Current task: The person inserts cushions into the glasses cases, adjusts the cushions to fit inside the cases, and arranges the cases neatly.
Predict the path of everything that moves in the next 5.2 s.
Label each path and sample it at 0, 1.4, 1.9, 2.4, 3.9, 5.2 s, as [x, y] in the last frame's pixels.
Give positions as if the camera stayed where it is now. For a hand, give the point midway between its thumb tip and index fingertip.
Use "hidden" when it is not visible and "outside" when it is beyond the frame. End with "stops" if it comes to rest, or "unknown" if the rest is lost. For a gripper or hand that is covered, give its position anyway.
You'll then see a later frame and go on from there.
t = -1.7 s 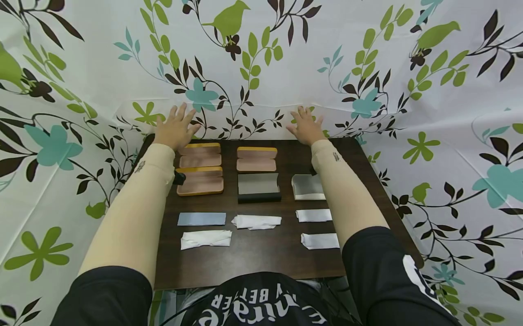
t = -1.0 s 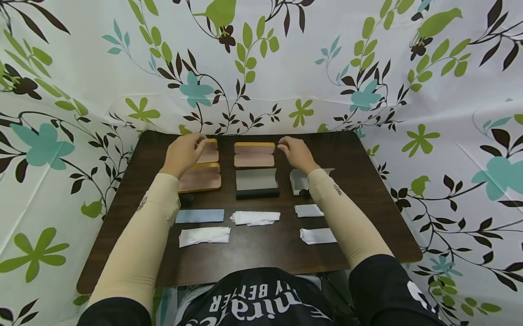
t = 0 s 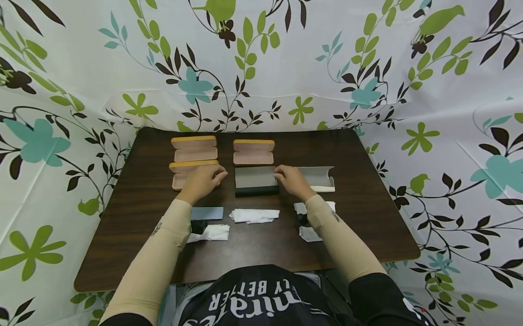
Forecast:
white folded cloth: [254, 216] [255, 216] [256, 215] [258, 208] [256, 187] [256, 182]
left hand: [222, 174] [234, 217] [236, 214] [239, 208] [238, 187] [237, 181]
right hand: [272, 175] [270, 216] [271, 213] [273, 207] [270, 184] [270, 179]

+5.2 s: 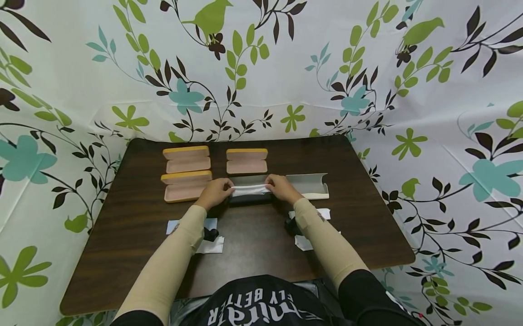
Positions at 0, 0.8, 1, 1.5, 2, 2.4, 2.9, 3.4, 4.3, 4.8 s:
white folded cloth: [210, 245] [210, 245] [210, 245] [210, 245] [210, 245] [210, 245] [210, 245] [210, 245] [210, 245] [192, 246]
left hand: [230, 190] [230, 191] [230, 191] [224, 180] [227, 182] [229, 192] [230, 205] [229, 205] [171, 237] [168, 250]
right hand: [263, 187] [261, 189] [261, 189] [267, 177] [263, 176] [266, 187] [266, 198] [266, 199] [211, 236] [208, 246]

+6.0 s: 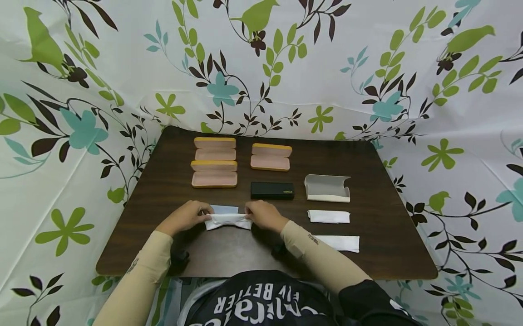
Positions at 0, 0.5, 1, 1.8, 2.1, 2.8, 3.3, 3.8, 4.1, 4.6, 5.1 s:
white folded cloth: [228, 221] [249, 205] [264, 193] [264, 188] [267, 183] [273, 165] [275, 160] [273, 160] [273, 161] stops
left hand: [208, 219] [229, 203] [245, 191] [244, 182] [247, 177] [253, 159] [257, 153] [254, 152] [252, 152] [252, 152] [251, 147]
right hand: [242, 219] [261, 205] [278, 192] [278, 185] [280, 181] [287, 162] [286, 157] [284, 157] [283, 158] [286, 158] [291, 155]

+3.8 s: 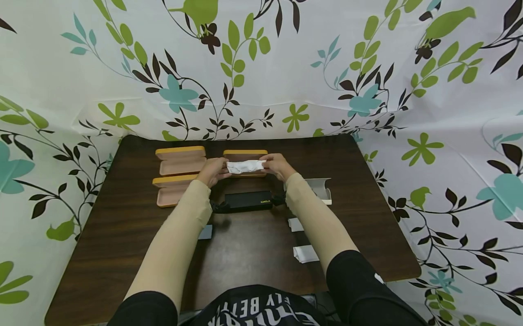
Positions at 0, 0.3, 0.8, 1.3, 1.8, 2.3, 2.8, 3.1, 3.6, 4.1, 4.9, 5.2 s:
yellow glasses case: [245, 159] [245, 159] [245, 159] [246, 163] [246, 165] [246, 169] [246, 170] [247, 170] [246, 169] [245, 170] [239, 175] [239, 175]
left hand: [224, 160] [222, 160] [221, 160] [220, 155] [222, 153] [223, 164] [223, 168] [222, 169] [224, 174] [224, 176] [197, 168] [179, 193]
right hand: [258, 162] [257, 164] [261, 163] [265, 160] [260, 150] [261, 160] [261, 163] [262, 165] [261, 170] [262, 168] [246, 162] [225, 184]

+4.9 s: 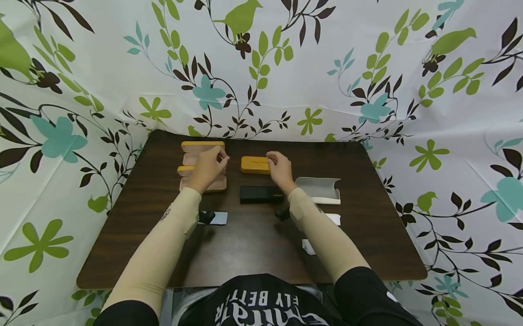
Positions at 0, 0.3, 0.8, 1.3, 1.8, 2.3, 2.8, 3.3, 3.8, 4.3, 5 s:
light blue folded cloth: [216, 218] [216, 218] [216, 218] [197, 218] [199, 216] [200, 217] [201, 208] [205, 202] [204, 199] [199, 191] [199, 180]
left hand: [223, 158] [205, 179] [188, 208] [183, 215] [181, 217] [181, 216] [182, 208] [183, 203] [176, 192] [164, 184] [163, 173]
right hand: [264, 156] [244, 175] [221, 204] [213, 216] [216, 220] [217, 219] [217, 208] [221, 199] [221, 195] [217, 185] [219, 171]

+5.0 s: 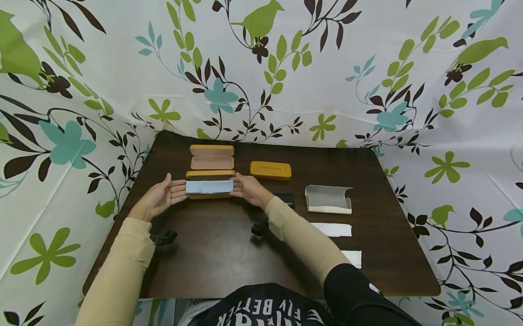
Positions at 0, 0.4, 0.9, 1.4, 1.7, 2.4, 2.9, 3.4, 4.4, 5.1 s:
left hand: [172, 178] [171, 179] [170, 179] [169, 177] [170, 172] [186, 174] [187, 180] [187, 185] [186, 188] [192, 179]
right hand: [229, 176] [228, 176] [227, 178] [232, 177] [236, 173] [225, 172] [225, 180] [225, 185] [227, 185] [282, 177]

